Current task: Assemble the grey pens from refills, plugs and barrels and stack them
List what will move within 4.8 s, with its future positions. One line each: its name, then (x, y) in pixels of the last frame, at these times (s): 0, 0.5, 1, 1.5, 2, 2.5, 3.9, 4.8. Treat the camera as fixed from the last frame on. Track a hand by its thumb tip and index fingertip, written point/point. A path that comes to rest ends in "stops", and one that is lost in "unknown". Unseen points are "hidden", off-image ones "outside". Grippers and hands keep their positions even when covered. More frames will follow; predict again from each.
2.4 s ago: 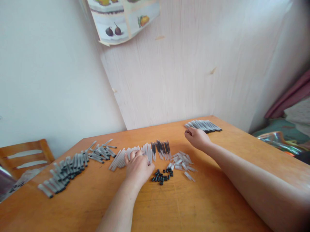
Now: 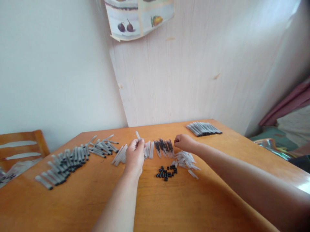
translucent grey pen barrel: (139, 139) (140, 139) (141, 139) (146, 141) (151, 142) (158, 147) (162, 152) (164, 152)
thin black ink refill: hidden (163, 147) (164, 147) (163, 136) (178, 138) (179, 138) (175, 144) hidden
right hand: (176, 145)/(176, 146) (165, 151)/(168, 151) (166, 151)/(169, 151) (168, 145)/(170, 148) (180, 140)/(180, 137) (193, 130)/(193, 130) (187, 134)/(188, 134) (178, 147)/(175, 147)

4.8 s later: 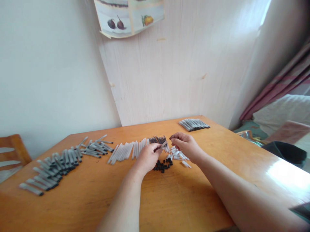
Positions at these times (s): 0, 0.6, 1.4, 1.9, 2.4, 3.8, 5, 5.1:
translucent grey pen barrel: (160, 147) (159, 145) (160, 146) (162, 147) (162, 148) (163, 149) (158, 138) (157, 140)
small black end plug: hidden (169, 156) (171, 140) (169, 142) (169, 142) (170, 145) (154, 129) (152, 131)
left hand: (164, 149)/(166, 147) (161, 148)/(163, 147) (163, 149)/(165, 146) (164, 150)/(166, 148) (164, 151)/(166, 149) (165, 152)/(167, 155) (161, 140)/(160, 137) (159, 139)/(153, 132)
right hand: (173, 141)/(170, 141) (171, 159)/(170, 157) (172, 142)/(171, 141) (172, 143)/(171, 141) (172, 144)/(170, 142) (172, 146)/(172, 146) (162, 152)/(163, 156) (162, 152)/(164, 156)

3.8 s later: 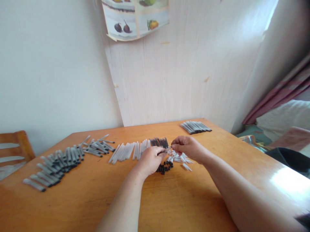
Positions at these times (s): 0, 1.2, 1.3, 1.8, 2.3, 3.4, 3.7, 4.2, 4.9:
translucent grey pen barrel: (164, 151) (159, 139) (158, 141) (158, 146) (158, 145) (157, 143) (158, 142) (157, 143) (156, 142)
small black end plug: (171, 147) (156, 130) (154, 132) (151, 138) (150, 135) hidden hidden hidden hidden
left hand: (166, 154)/(168, 157) (163, 142)/(161, 139) (160, 140)/(155, 133) (157, 140)/(154, 133) (149, 135)/(151, 133) (146, 136)/(144, 136) (145, 136)/(146, 134) (146, 136)/(144, 138) (143, 137)/(141, 135)
right hand: (173, 148)/(173, 148) (163, 153)/(164, 158) (163, 154)/(165, 157) (163, 155)/(166, 159) (163, 154)/(164, 157) (163, 149)/(164, 148) (167, 144)/(165, 153) (165, 145)/(164, 151) (166, 145)/(165, 153)

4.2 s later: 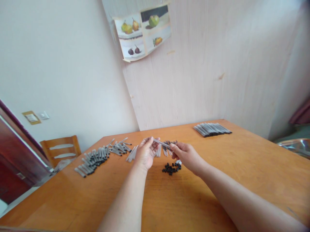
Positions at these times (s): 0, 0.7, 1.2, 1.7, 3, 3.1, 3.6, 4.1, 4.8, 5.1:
translucent grey pen barrel: (164, 144) (162, 143) (162, 143) (162, 143) (157, 140) stops
translucent pen cap: hidden hidden hidden hidden hidden hidden (190, 161) (178, 148) (173, 143) (172, 143)
left hand: (153, 138)/(152, 140) (151, 139)/(149, 137) (151, 138)/(149, 137) (150, 138)/(149, 136) (159, 139)/(160, 140) (159, 139)/(160, 140) (159, 139)/(160, 140) (156, 138)/(157, 138) stops
right hand: (171, 146)/(171, 152) (172, 146)/(172, 155) (171, 148)/(173, 154) (172, 146)/(172, 155) (185, 159)/(189, 160) (189, 164)/(194, 164) (196, 171)/(197, 170) (179, 147)/(179, 148) (177, 145)/(177, 146) (176, 145)/(176, 145)

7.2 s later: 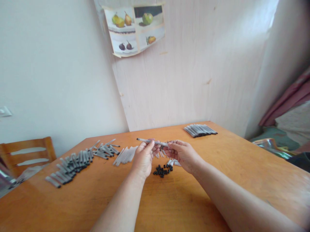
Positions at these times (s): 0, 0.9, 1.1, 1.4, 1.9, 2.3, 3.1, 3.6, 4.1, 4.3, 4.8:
translucent grey pen barrel: (152, 142) (161, 148) (162, 149) (161, 143) (166, 140) (178, 134) (197, 129) (197, 129) (196, 129) (196, 129) hidden
translucent pen cap: (164, 144) (154, 139) (152, 138) (149, 136) (156, 132) (168, 126) hidden hidden hidden hidden hidden
left hand: (155, 142)/(153, 141) (157, 148)/(161, 143) (153, 148)/(155, 139) (145, 147)/(144, 139) (146, 148)/(146, 143) (146, 148)/(146, 143) (146, 148)/(147, 144) stops
right hand: (168, 144)/(169, 146) (165, 147)/(168, 154) (165, 150)/(168, 154) (168, 147)/(170, 150) (173, 143)/(174, 148) (180, 134)/(182, 139) (200, 130)/(201, 133) (198, 131)/(200, 134) (197, 132)/(199, 135) (197, 133)/(199, 135) (202, 130)/(202, 135)

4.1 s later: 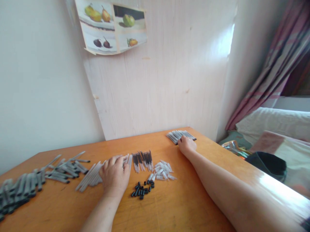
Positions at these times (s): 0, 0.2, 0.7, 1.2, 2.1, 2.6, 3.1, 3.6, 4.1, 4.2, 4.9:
translucent grey pen barrel: hidden hidden hidden hidden (130, 165) (130, 165) (130, 165) (133, 164) (141, 151) (142, 152) (143, 149)
left hand: (125, 164)/(126, 159) (125, 164)/(126, 159) (125, 164)/(126, 159) (124, 163)/(126, 159) (132, 172)/(129, 173) (132, 172)/(130, 173) (131, 172)/(130, 174) (132, 173)/(130, 174) (135, 164)/(134, 167) (136, 164)/(135, 166) (137, 162)/(134, 159)
right hand: (179, 140)/(181, 142) (179, 140)/(181, 142) (183, 138)/(183, 142) (178, 137)/(178, 141) (170, 141)/(171, 146) (169, 142)/(171, 146) (168, 142)/(170, 146) (168, 142)/(170, 146) (157, 144)/(154, 144) (154, 146)/(151, 143) (153, 140)/(154, 142)

